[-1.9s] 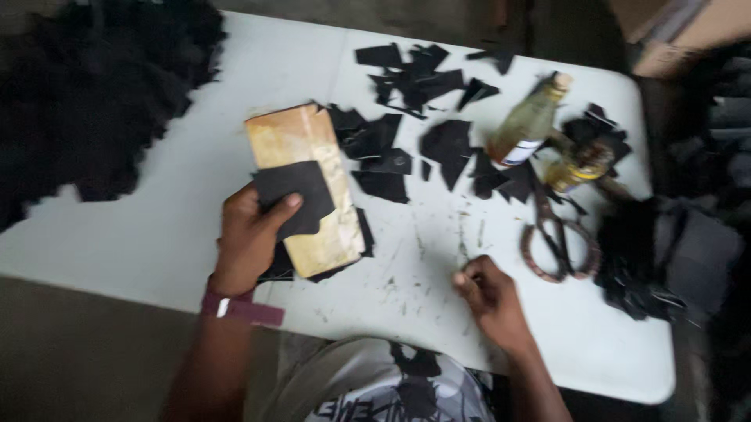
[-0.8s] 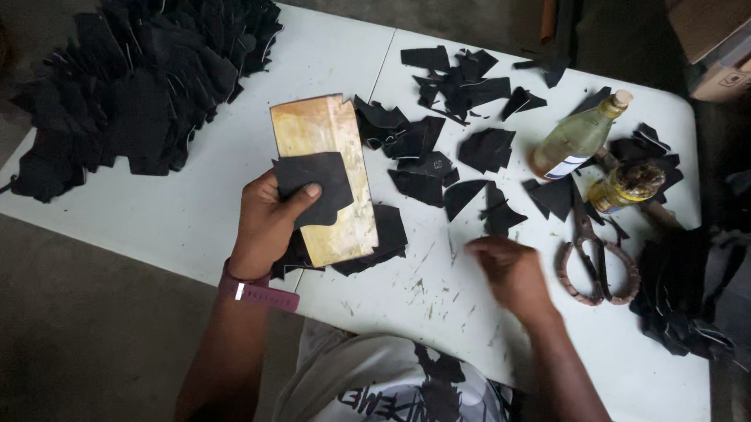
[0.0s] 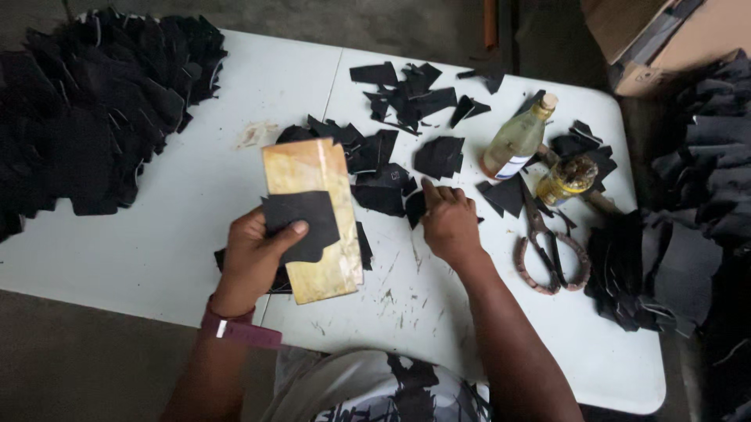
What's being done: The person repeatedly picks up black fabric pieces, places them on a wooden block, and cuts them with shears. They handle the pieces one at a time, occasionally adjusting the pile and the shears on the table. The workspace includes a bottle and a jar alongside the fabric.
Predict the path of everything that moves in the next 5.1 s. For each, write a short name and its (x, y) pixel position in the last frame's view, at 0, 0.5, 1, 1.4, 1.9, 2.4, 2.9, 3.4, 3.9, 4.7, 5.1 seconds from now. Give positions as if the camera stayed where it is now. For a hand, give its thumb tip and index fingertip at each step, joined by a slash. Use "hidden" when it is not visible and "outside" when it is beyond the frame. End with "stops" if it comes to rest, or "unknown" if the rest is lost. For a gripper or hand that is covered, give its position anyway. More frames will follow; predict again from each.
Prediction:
yellowish wooden block: (312, 220) (322, 221) (322, 223) (337, 226) (368, 228) (375, 232) (382, 237) (382, 234) (381, 234) (376, 234) (381, 237)
broad black fabric piece: (302, 224) (311, 224) (313, 226) (327, 229) (354, 228) (363, 231) (370, 236) stops
rounded triangular black fabric piece: (417, 207) (425, 201) (448, 190) (453, 174) (458, 211) (432, 223) (414, 225) (411, 227) (413, 229) (412, 234) (409, 237)
left hand: (304, 225)/(306, 211) (314, 225)/(316, 213) (315, 227)/(319, 214) (330, 230)/(332, 216) (356, 231)/(360, 219) (365, 234)/(369, 221) (371, 239)/(375, 227) stops
right hand: (424, 217)/(423, 186) (435, 206)/(433, 202) (455, 198)/(460, 193) (453, 182)/(464, 186) (471, 224)/(481, 210) (448, 235)/(449, 229) (431, 240)/(433, 238) (427, 244)/(429, 238) (432, 244)/(435, 221) stops

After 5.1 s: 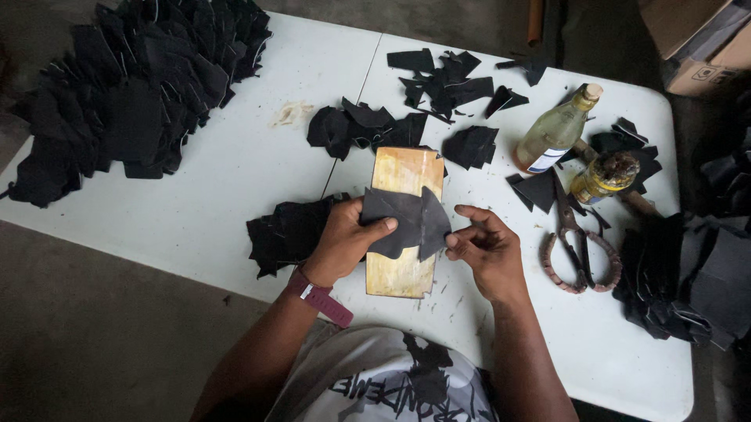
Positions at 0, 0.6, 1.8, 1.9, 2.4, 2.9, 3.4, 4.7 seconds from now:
yellowish wooden block: (405, 223) (403, 220) (384, 214) (356, 201) (350, 200) (377, 213) (404, 228) (431, 235)
broad black fabric piece: (392, 220) (391, 218) (370, 214) (346, 206) (338, 214) (371, 219) (389, 229) (416, 233)
rounded triangular black fabric piece: (433, 224) (434, 221) (474, 238) (489, 250) (500, 303) stops
black fabric piece with narrow tab: (488, 250) (488, 250) (488, 250) (488, 250) (488, 250) (527, 215) (484, 227) (461, 232)
left hand: (393, 223)/(397, 213) (393, 221)/(398, 209) (372, 218)/(375, 207) (350, 209)/(355, 197) (342, 216)/(346, 200) (372, 220)/(376, 209) (392, 232)/(396, 220) (418, 237)/(421, 226)
right hand: (451, 237)/(459, 209) (498, 213)/(477, 196) (481, 259)/(486, 228) (501, 276)/(507, 250) (527, 276)/(543, 259) (531, 227)/(547, 216) (476, 256)/(501, 209) (464, 261)/(469, 245)

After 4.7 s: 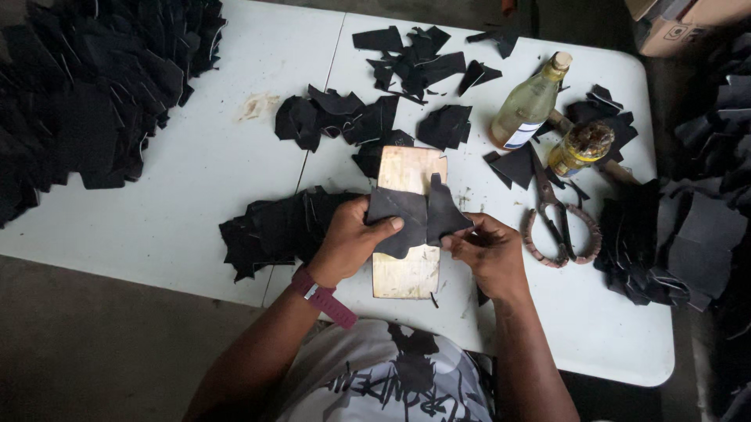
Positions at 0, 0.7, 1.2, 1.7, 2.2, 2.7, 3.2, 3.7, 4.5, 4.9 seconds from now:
yellowish wooden block: (410, 223) (409, 224) (410, 223) (423, 244) (427, 250) stops
broad black fabric piece: (398, 220) (395, 222) (396, 222) (415, 230) (422, 208) (427, 204) (424, 206) (438, 228) (459, 222) (455, 225)
black fabric piece with narrow tab: (444, 215) (442, 220) (443, 216) (454, 230) (474, 223) (476, 238) (474, 226) (490, 231) (498, 229) (503, 231)
left hand: (401, 224)/(403, 212) (398, 225)/(399, 213) (398, 224)/(400, 213) (415, 236)/(406, 205) (436, 241)/(438, 214) (436, 237)/(442, 214) (440, 236)/(441, 211) (450, 258)/(452, 232) (470, 233)/(475, 217) (475, 231)/(477, 220)
right hand: (449, 243)/(453, 227) (473, 230)/(467, 206) (472, 224)/(464, 211) (449, 254)/(453, 242) (456, 248)/(457, 230) (453, 252)/(452, 245) (454, 246)/(453, 232) (465, 253)/(465, 250) (488, 249)/(494, 238) (493, 243)/(500, 239)

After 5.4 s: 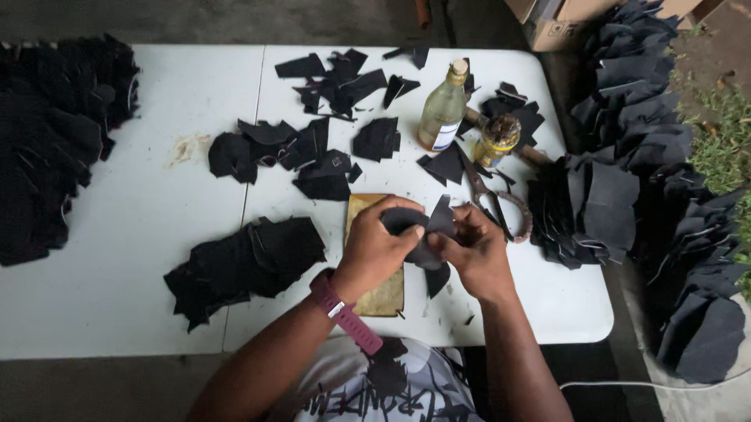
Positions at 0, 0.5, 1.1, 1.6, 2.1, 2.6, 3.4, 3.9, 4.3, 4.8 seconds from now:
broad black fabric piece: (406, 229) (409, 228) (407, 231) (403, 226) (394, 236) (397, 249) (382, 249) (379, 250) stops
black fabric piece with narrow tab: (440, 224) (441, 227) (441, 233) (441, 228) (432, 227) (435, 242) (402, 237) (398, 238) stops
left hand: (420, 228)/(420, 214) (426, 221)/(426, 212) (424, 230)/(429, 222) (415, 235)/(414, 209) (413, 267)/(399, 198) (412, 283)/(416, 236) (385, 254)/(383, 224) (382, 267)/(378, 227) (379, 262)/(376, 230) (380, 260)/(375, 220)
right hand: (439, 234)/(447, 227) (443, 227)/(443, 232) (435, 234)/(439, 236) (428, 237)/(427, 235) (432, 254)/(434, 252) (432, 270)/(425, 259) (404, 291)/(406, 254) (396, 290)/(390, 250) (392, 278)/(389, 242) (405, 279)/(399, 257)

